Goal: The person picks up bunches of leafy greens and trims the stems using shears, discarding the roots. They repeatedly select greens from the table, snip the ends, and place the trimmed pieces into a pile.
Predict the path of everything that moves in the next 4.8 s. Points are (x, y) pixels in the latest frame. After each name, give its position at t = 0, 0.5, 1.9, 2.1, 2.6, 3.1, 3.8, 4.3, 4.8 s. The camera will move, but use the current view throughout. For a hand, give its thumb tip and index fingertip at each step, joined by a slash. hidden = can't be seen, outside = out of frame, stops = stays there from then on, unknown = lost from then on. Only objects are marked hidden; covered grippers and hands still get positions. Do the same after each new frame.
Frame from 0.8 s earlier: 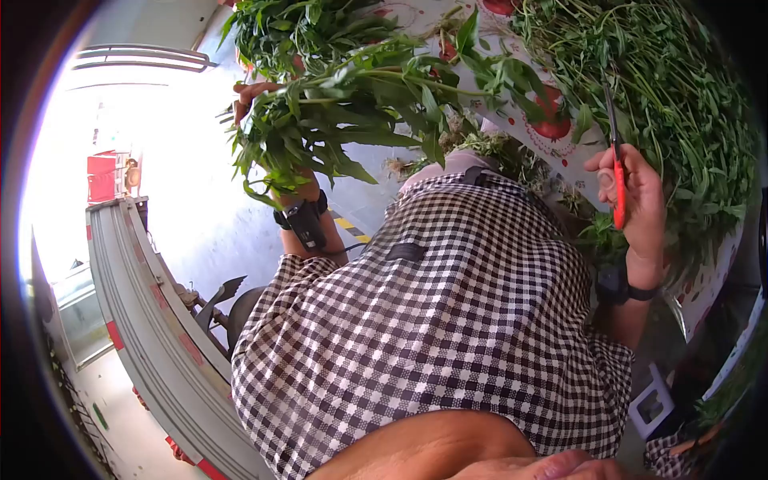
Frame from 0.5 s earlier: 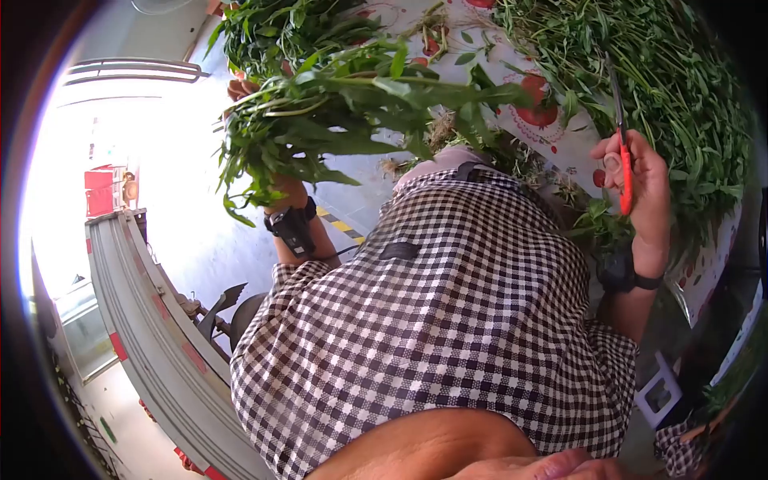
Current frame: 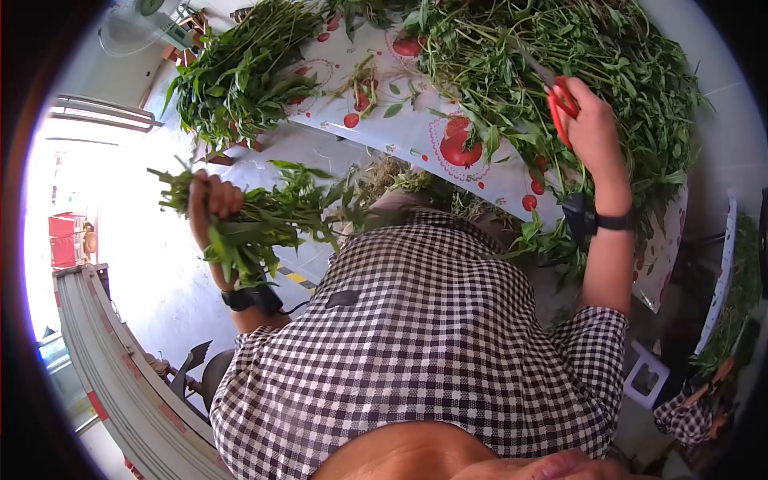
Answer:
bunch of leafy greens: (254, 218) (285, 204) (399, 153) (420, 149) (415, 153) (420, 145) (433, 156) (442, 156) (393, 142)
red-handled shears: (552, 90) (532, 78) (524, 99) (512, 109) (511, 148) (621, 141) (553, 72) (515, 72) (587, 104)
single long leafy stalk: hidden hidden (504, 150) (494, 135) (486, 152) (505, 162) (497, 181) (496, 185) (506, 150)
left hand: (197, 177)/(207, 175) (274, 156)/(285, 154) (427, 119)/(437, 111) (435, 107)/(442, 97) (429, 106)/(441, 107) (443, 112)/(450, 106) (463, 133)/(466, 135) (471, 141)/(475, 134) (412, 99)/(420, 98)
right hand: (554, 100)/(559, 90) (547, 87)/(548, 76) (523, 118)/(531, 104) (514, 122)/(518, 110) (503, 158)/(509, 144) (633, 169)/(641, 139) (544, 114)/(567, 76) (513, 100)/(544, 82) (574, 126)/(567, 124)

